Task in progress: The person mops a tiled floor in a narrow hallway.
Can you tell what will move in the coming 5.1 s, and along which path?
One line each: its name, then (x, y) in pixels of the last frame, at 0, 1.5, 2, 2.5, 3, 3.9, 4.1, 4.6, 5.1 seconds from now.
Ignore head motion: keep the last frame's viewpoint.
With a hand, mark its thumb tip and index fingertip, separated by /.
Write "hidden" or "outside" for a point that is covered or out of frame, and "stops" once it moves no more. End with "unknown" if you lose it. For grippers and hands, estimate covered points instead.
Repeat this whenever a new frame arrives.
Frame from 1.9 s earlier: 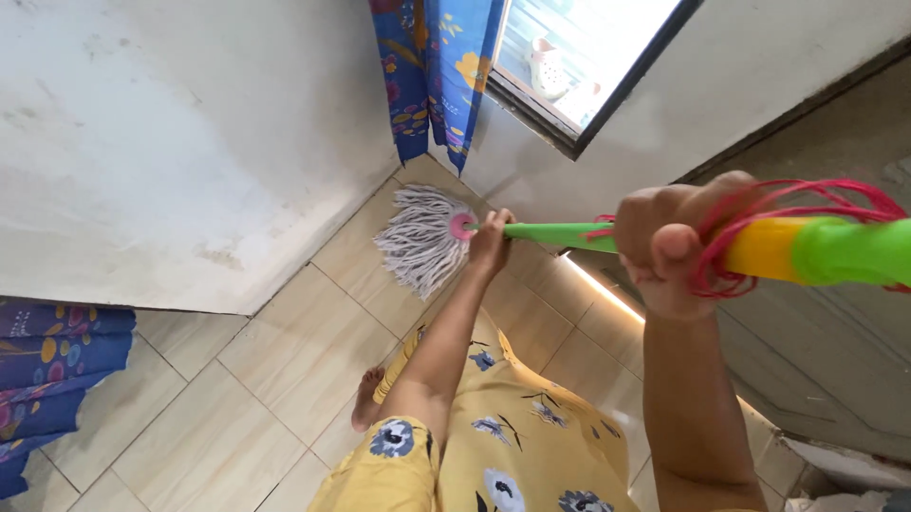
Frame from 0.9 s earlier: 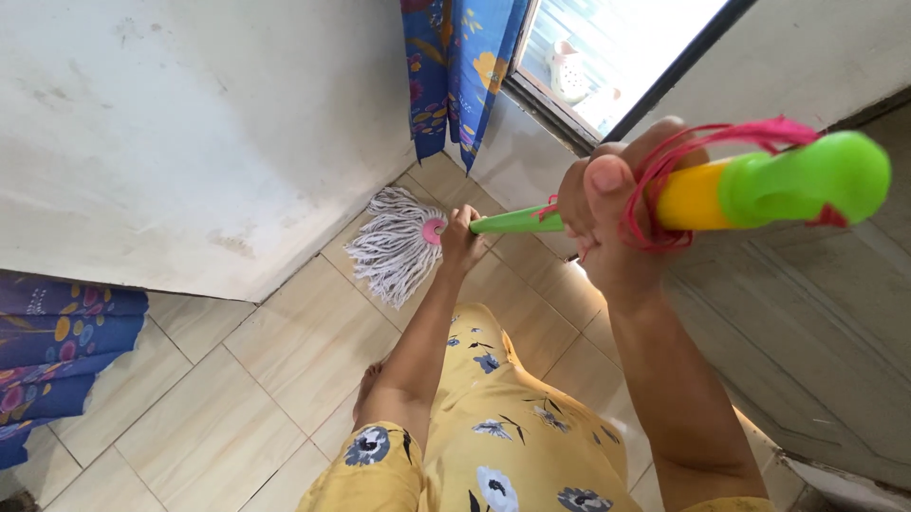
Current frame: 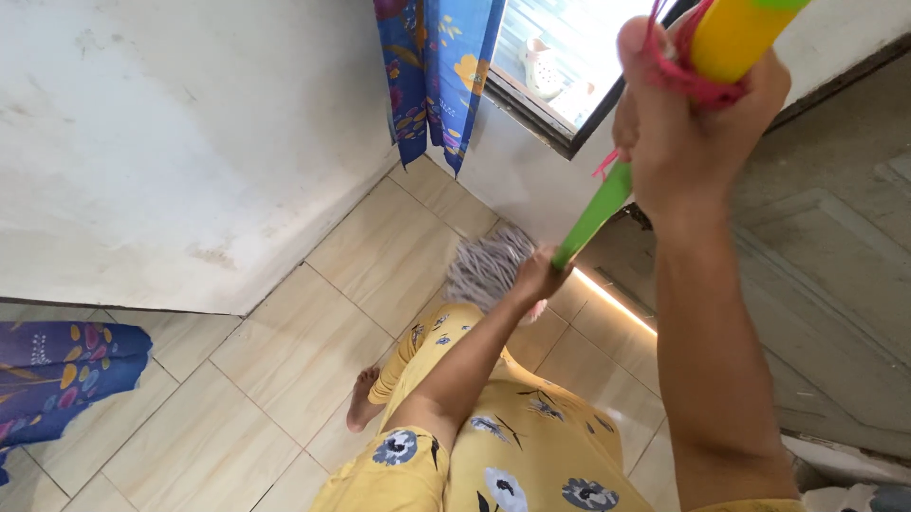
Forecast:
string mop with green handle: (568, 250) (462, 256) (469, 233) (472, 216) (501, 223) (584, 279) (569, 268) (497, 257) (482, 225)
left hand: (571, 264)/(559, 255) (457, 261)/(448, 252) (465, 236)/(457, 227) (471, 208)/(461, 205) (495, 216)/(488, 211) (576, 285)/(565, 278) (559, 277)/(550, 268) (486, 257)/(479, 248) (485, 223)/(463, 217)
right hand: (625, 40)/(650, 77) (583, 149)/(625, 185) (601, 128)/(624, 158) (561, 179)/(587, 198) (632, 200)/(646, 214) (766, 128)/(824, 124) (701, 125)/(777, 113) (679, 172)/(699, 176) (735, 141)/(715, 160)

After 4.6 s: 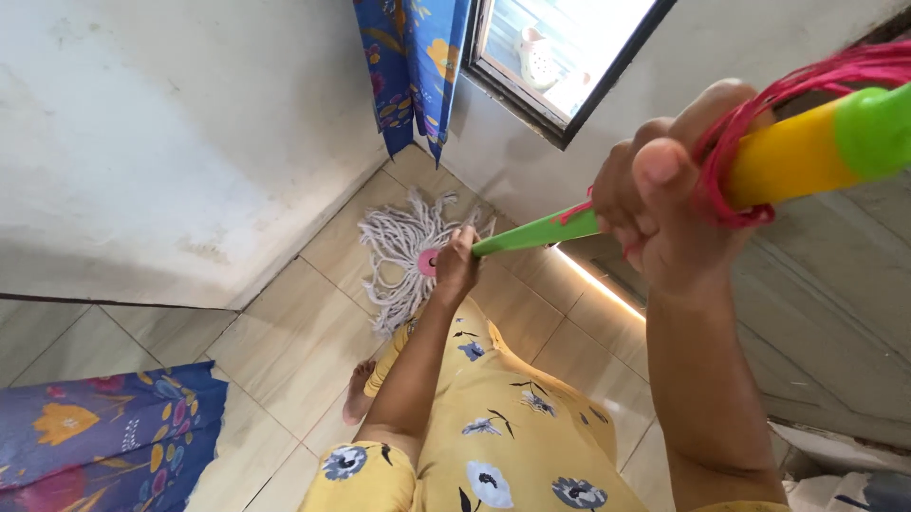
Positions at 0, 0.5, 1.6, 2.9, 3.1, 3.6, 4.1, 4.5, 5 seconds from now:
string mop with green handle: (490, 246) (474, 214) (547, 251) (485, 240) (491, 234) (535, 255) (528, 256) (494, 215) (558, 260)
left hand: (483, 248)/(475, 239) (480, 213)/(458, 208) (546, 258)/(537, 249) (494, 234)/(482, 237) (500, 228)/(489, 229) (543, 258)/(534, 248) (542, 254)/(525, 247) (509, 202)/(493, 200) (563, 255)/(557, 243)
right hand: (658, 151)/(680, 156) (715, 118)/(698, 139) (753, 133)/(748, 147) (577, 172)/(623, 201) (579, 163)/(621, 209) (607, 165)/(641, 211) (672, 148)/(685, 164) (855, 174)/(795, 213) (868, 218)/(821, 247)

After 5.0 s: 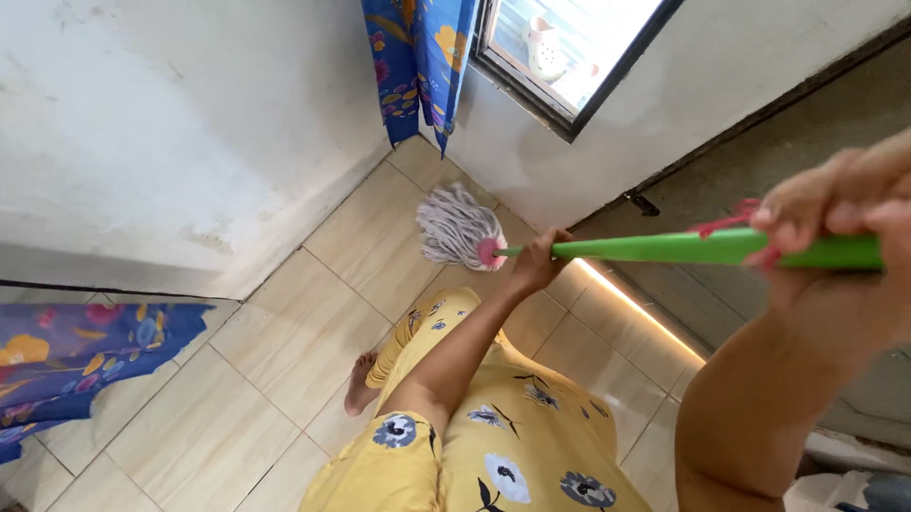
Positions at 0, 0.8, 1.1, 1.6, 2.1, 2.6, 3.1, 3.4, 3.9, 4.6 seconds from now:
string mop with green handle: (571, 249) (517, 243) (469, 253) (469, 244) (503, 220) (555, 249) (511, 232) (473, 242) (504, 246) (555, 275)
left hand: (571, 247)/(566, 234) (522, 233)/(510, 229) (474, 244)/(463, 242) (473, 233)/(465, 232) (509, 213)/(506, 206) (554, 254)/(554, 244) (513, 226)/(508, 222) (476, 232)/(473, 232) (514, 242)/(509, 236) (559, 280)/(557, 268)
right hand: (902, 205)/(851, 234) (799, 263)/(790, 243) (714, 226)/(699, 224) (704, 171)/(721, 177) (651, 232)/(675, 234) (844, 150)/(802, 195) (714, 177)/(730, 173) (663, 191)/(686, 184) (602, 173)/(649, 170) (686, 180)/(728, 178)

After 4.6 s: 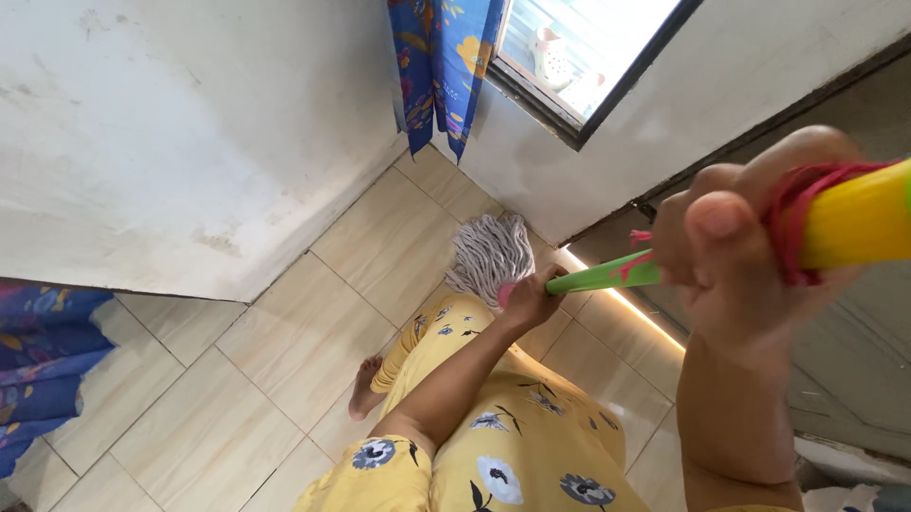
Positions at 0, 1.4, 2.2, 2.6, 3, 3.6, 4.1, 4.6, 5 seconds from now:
string mop with green handle: (564, 284) (458, 230) (545, 232) (496, 213) (457, 220) (470, 219) (510, 215) (509, 162) (482, 207)
left hand: (567, 287)/(564, 275) (455, 212)/(448, 209) (538, 230)/(537, 221) (494, 217)/(495, 201) (457, 208)/(456, 208) (470, 221)/(468, 212) (519, 222)/(514, 218) (480, 107)/(481, 65) (526, 86)/(517, 84)
right hand: (701, 200)/(744, 198) (753, 194)/(730, 214) (730, 160)/(779, 145) (536, 167)/(590, 149) (489, 190)/(541, 185) (583, 29)/(602, 73) (538, 46)/(552, 70) (482, 144)/(496, 147) (470, 223)/(487, 210)

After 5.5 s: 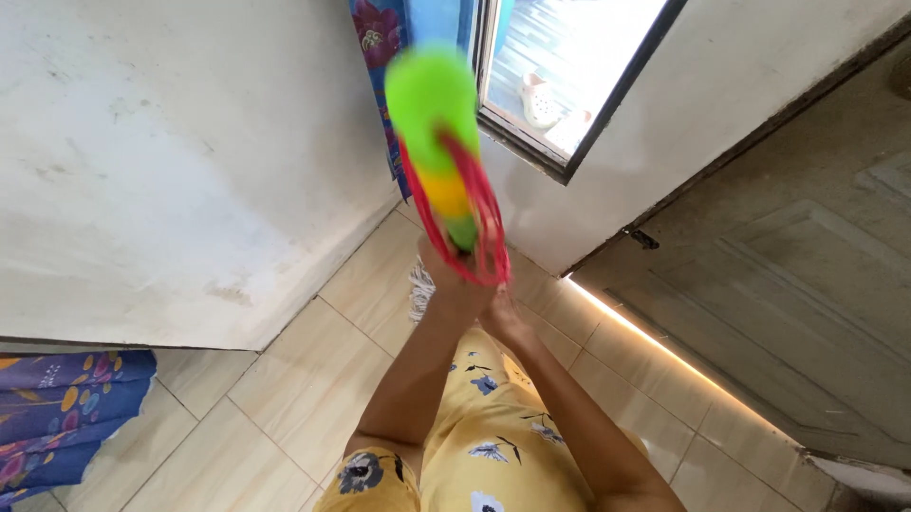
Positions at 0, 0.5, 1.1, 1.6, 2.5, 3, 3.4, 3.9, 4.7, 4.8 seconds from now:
string mop with green handle: (463, 247) (467, 267) (510, 271) (577, 263) (576, 254) (560, 257) (498, 254) (490, 246) (514, 252) (503, 248)
left hand: (483, 220)/(479, 220) (420, 216)/(441, 215) (481, 230)/(488, 221) (636, 252)/(629, 217) (711, 222)/(694, 169) (682, 191)/(665, 167) (635, 200)/(602, 175) (630, 194)/(589, 174) (621, 196)/(585, 182) (600, 190)/(568, 176)
right hand: (473, 288)/(475, 267) (464, 286)/(466, 276) (503, 284)/(511, 272) (525, 289)/(533, 268) (538, 259)/(545, 243) (527, 275)/(533, 254) (484, 258)/(481, 249) (473, 260)/(477, 245) (484, 278)/(490, 257) (478, 279)/(483, 256)

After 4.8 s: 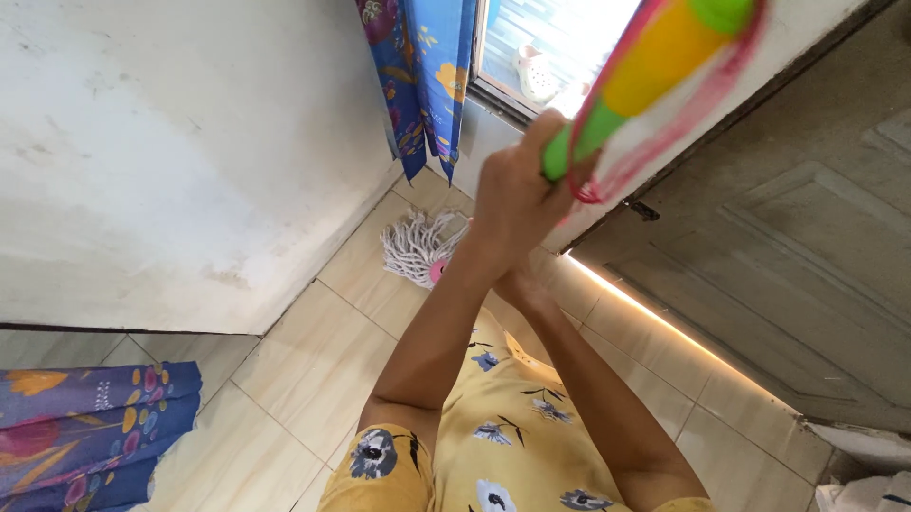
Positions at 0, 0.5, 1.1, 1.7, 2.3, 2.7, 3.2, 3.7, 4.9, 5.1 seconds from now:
string mop with green handle: (501, 222) (471, 219) (479, 215) (489, 202) (538, 223) (536, 222) (536, 220) (529, 222) (515, 231) (496, 234)
left hand: (602, 156)/(568, 143) (562, 153)/(536, 137) (555, 142)/(524, 137) (535, 131)/(513, 110) (648, 90)/(625, 121) (656, 121)/(642, 114) (491, 246)/(500, 233) (496, 231)/(501, 227) (502, 242)/(496, 236) (489, 247)/(481, 240)
right hand: (475, 256)/(481, 232) (448, 250)/(448, 223) (455, 256)/(456, 232) (473, 233)/(471, 228) (515, 234)/(541, 222) (508, 242)/(528, 220) (522, 225)/(534, 213) (551, 211)/(552, 202) (548, 217)/(552, 204) (518, 223)/(521, 207)

